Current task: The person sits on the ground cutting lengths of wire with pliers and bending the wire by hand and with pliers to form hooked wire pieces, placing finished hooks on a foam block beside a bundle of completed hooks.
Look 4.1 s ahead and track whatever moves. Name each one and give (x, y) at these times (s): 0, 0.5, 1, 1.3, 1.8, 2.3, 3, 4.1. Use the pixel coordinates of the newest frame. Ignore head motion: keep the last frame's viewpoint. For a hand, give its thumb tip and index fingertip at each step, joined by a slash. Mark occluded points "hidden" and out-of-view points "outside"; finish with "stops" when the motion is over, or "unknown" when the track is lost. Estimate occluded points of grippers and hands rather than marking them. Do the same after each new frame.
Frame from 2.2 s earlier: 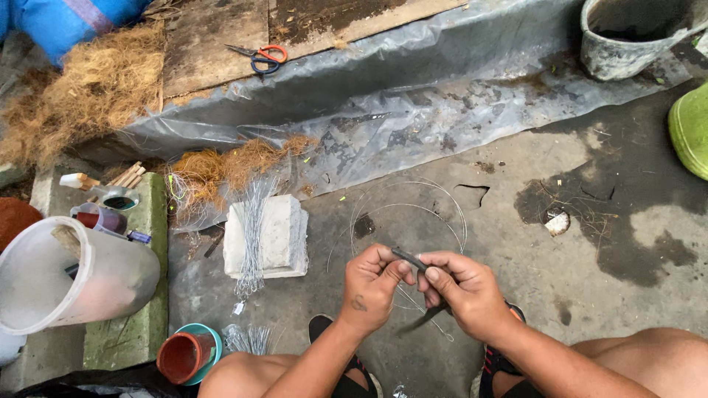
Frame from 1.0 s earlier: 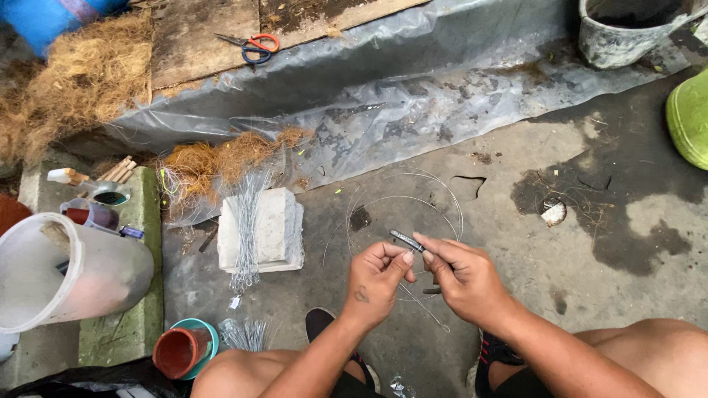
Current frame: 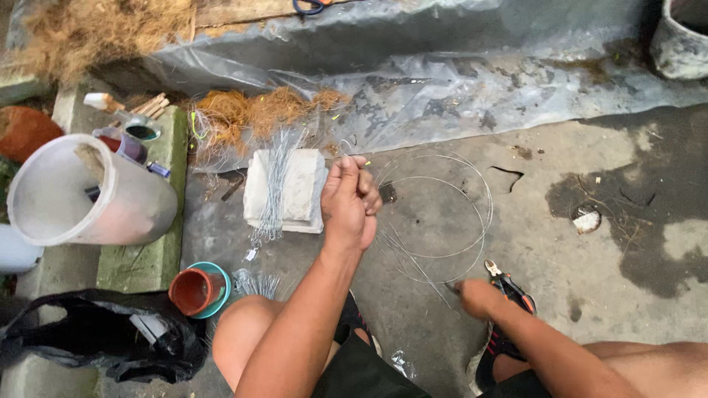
looped wire hook: (356, 177) (421, 222) (364, 211) (360, 189) (367, 176) (358, 199) (402, 241) (362, 189)
left hand: (345, 156)/(361, 161) (415, 194)/(425, 199) (317, 143)/(332, 146) (342, 164)/(359, 171) (377, 196)/(391, 208) (341, 170)/(358, 180) (371, 180)/(386, 191) (334, 163)/(353, 167)
right hand: (457, 294)/(445, 286) (434, 246)/(423, 230) (422, 302)/(417, 308) (422, 286)/(417, 295) (411, 278)/(408, 286) (410, 309)/(399, 303) (422, 284)/(416, 290) (408, 297)/(402, 302)

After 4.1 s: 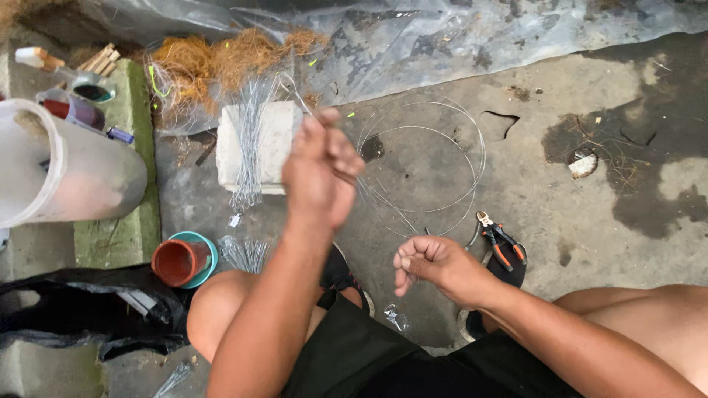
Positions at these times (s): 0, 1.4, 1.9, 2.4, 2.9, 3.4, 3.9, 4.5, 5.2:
orange and black wire cutters: (498, 240) (498, 240) (491, 233) (427, 221) (407, 250) (405, 249) (405, 247) (408, 252) (490, 246)
looped wire hook: (343, 149) (355, 147) (295, 95) (300, 76) (318, 85) (318, 95) (312, 97) (321, 97) (371, 152)
left hand: (309, 121)/(332, 125) (359, 167)/(371, 193) (306, 126)/(326, 159) (311, 102)/(332, 130) (323, 109)/(341, 138) (321, 114)/(340, 142) (319, 115)/(337, 144) (327, 117)/(344, 145) (377, 143)/(371, 168)
right hand: (398, 259)/(392, 265) (395, 235)/(385, 242) (487, 242)/(496, 230) (426, 241)/(409, 213) (420, 277)/(399, 254) (417, 277)/(394, 245) (416, 278)/(392, 243) (412, 272)/(406, 261) (468, 196)/(501, 182)

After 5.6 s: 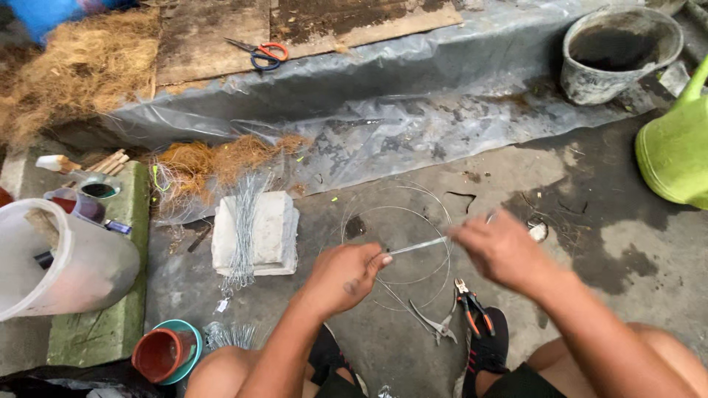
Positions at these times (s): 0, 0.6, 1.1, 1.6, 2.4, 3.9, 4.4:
looped wire hook: (415, 247) (426, 269) (452, 263) (250, 200) (243, 216) hidden hidden
looped wire hook: (398, 298) (398, 298) (398, 298) (398, 298) (398, 298) (383, 300) (334, 250)
left hand: (389, 255)/(374, 261) (416, 240)/(429, 248) (452, 249)/(455, 247) (259, 185)/(249, 182) (250, 214)/(242, 223) (367, 275)/(357, 263) (364, 275)/(381, 270)
right hand: (457, 242)/(440, 225) (430, 283)/(421, 290) (447, 267)/(437, 273) (464, 264)/(447, 260) (434, 277)/(437, 271) (392, 296)/(391, 306) (379, 320)/(378, 322)

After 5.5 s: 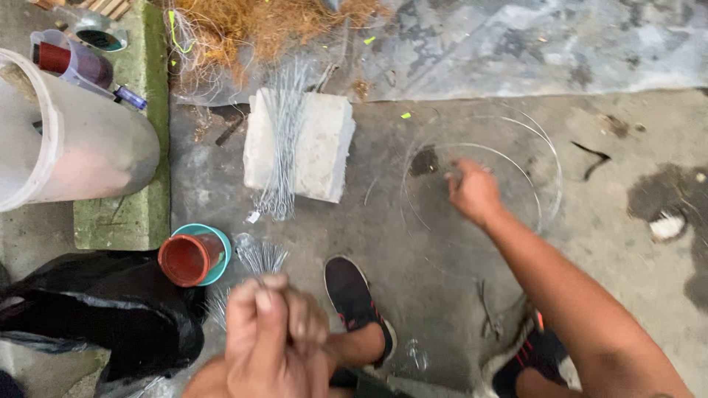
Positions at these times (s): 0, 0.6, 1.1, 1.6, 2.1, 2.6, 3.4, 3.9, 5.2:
looped wire hook: (271, 290) (408, 258) (419, 278) (429, 295) (428, 259) (476, 293) (453, 313) (377, 262) (455, 246)
coil of thin wire: (481, 188) (481, 201) (531, 208) (568, 250) (429, 241) (410, 262) (350, 280) (572, 367) (510, 202)
left hand: (265, 300)/(276, 281) (394, 276)/(408, 260) (442, 216)/(458, 207) (452, 223)/(466, 219) (443, 205)/(457, 206) (503, 276)/(513, 280) (474, 243)/(481, 213) (356, 225)/(367, 207) (474, 216)/(476, 207)
right hand: (439, 164)/(445, 146) (489, 136)/(474, 129) outside/(704, 188) outside (458, 297)/(455, 298) (524, 269)/(503, 256) outside outside (575, 275)/(562, 266)

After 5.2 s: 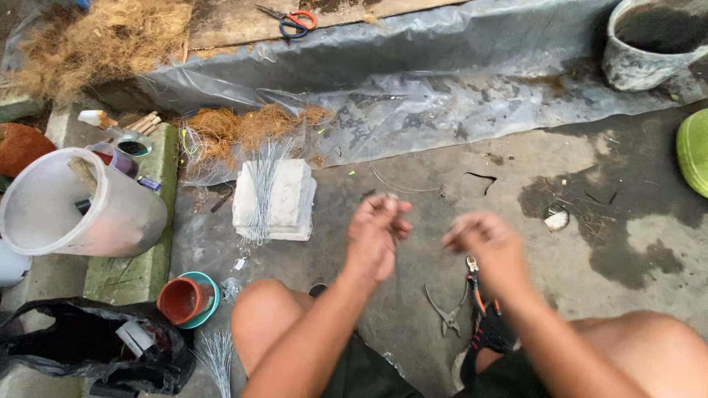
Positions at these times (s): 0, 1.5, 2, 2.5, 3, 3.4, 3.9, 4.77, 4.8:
looped wire hook: (396, 238) (421, 277) (427, 291) (428, 292) (417, 280) (419, 280) (419, 282) (401, 263) (400, 264)
left hand: (393, 200)/(395, 196) (405, 228)/(407, 226) (413, 238)/(416, 234) (413, 241)/(416, 239) (404, 229)/(406, 225) (406, 229)/(408, 224) (406, 230)/(408, 224) (382, 200)/(378, 203) (378, 197)/(375, 200)
right hand: (463, 222)/(456, 221) (426, 253)/(421, 248) (423, 250)/(420, 245) (422, 252)/(419, 247) (417, 260)/(412, 250) (419, 259)/(413, 250) (420, 258)/(413, 249) (404, 266)/(398, 266) (404, 267)/(398, 268)

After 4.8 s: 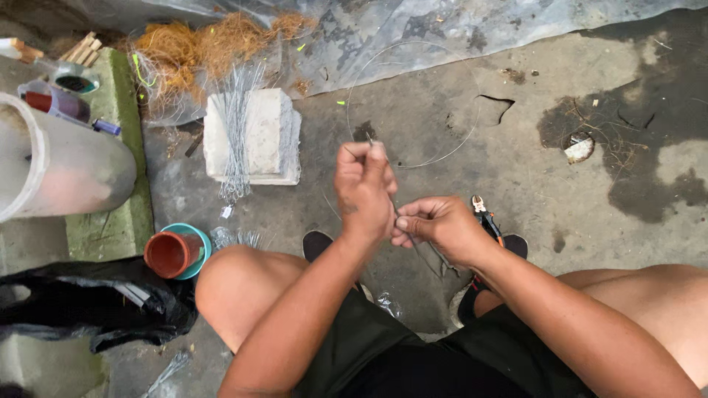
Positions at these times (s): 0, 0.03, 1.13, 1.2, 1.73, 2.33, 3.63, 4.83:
looped wire hook: (399, 218) (399, 219) (327, 192) (327, 192) (329, 154) (334, 211) (431, 208) (441, 187)
coil of thin wire: (413, 105) (411, 106) (424, 105) (424, 105) (425, 105) (441, 94) stops
left hand: (377, 147)/(373, 151) (372, 144)/(369, 148) (226, 113)/(225, 119) (222, 115)/(222, 120) (253, 122)/(245, 119) (411, 224)/(415, 218) (428, 220)/(430, 204) (421, 198)/(423, 200)
right hand: (404, 219)/(397, 218) (403, 220)/(397, 220) (406, 233)/(402, 233) (408, 232)/(403, 233) (445, 205)/(442, 202) (437, 216)/(436, 214) (442, 209)/(444, 205) (467, 182)/(460, 179)

